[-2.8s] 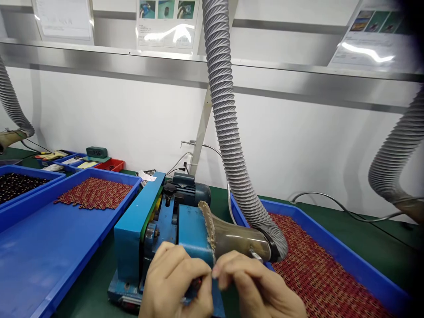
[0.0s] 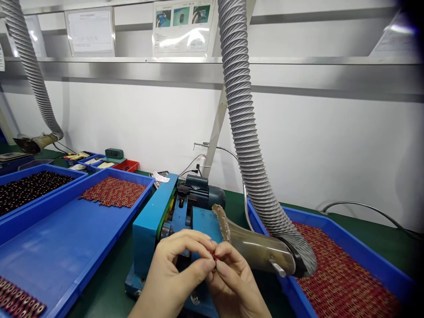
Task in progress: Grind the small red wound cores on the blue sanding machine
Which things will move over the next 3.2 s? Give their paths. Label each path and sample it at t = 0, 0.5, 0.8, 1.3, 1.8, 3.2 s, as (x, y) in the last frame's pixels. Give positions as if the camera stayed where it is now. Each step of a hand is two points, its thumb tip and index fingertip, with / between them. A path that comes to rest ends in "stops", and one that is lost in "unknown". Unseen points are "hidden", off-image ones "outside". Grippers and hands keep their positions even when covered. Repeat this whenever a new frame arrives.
small red wound core: (215, 260) (221, 257) (220, 258) (207, 266) (204, 272) (206, 262)
left hand: (216, 259)/(217, 267) (210, 264)/(209, 242) (217, 264)/(220, 262) (204, 255)/(204, 243) (190, 235)/(194, 237) (198, 260)/(204, 249)
right hand: (217, 262)/(219, 257) (226, 257)/(220, 246) (224, 256)/(217, 245) (213, 261)/(219, 265) (208, 267)/(216, 269) (204, 260)/(208, 252)

